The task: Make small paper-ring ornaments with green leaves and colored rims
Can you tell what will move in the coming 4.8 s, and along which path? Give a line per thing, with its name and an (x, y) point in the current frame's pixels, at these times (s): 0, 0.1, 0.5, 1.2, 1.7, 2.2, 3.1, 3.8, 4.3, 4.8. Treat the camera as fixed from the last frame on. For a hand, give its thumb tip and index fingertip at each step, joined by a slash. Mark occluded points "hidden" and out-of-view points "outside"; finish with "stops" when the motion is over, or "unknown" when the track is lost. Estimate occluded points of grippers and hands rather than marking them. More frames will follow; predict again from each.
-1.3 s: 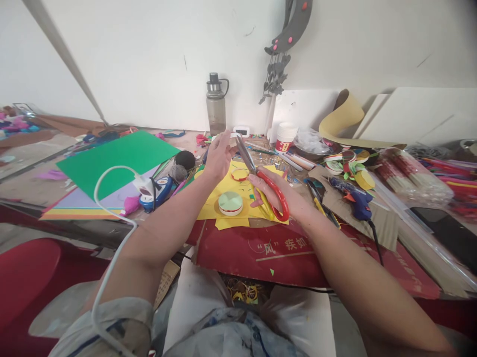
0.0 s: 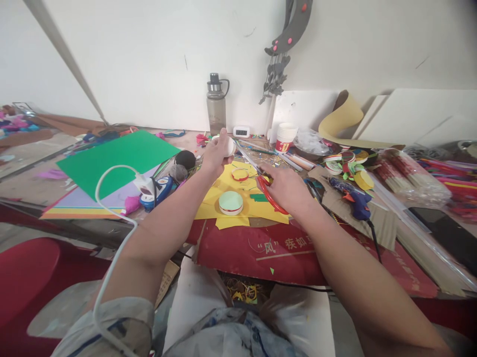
left hand: (228, 124)/(228, 144) (228, 126)/(228, 144) (229, 125)/(229, 144) (231, 124)/(233, 142) (232, 125)/(234, 143) (233, 128)/(235, 143) (235, 129)/(234, 144) stops

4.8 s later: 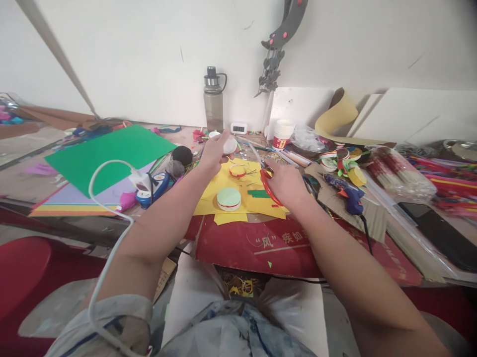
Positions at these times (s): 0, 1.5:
red-handled scissors: (263, 171) (277, 176)
left hand: (234, 126)/(233, 140) (242, 146)/(241, 147)
right hand: (266, 172)/(265, 168) (259, 172)/(258, 158)

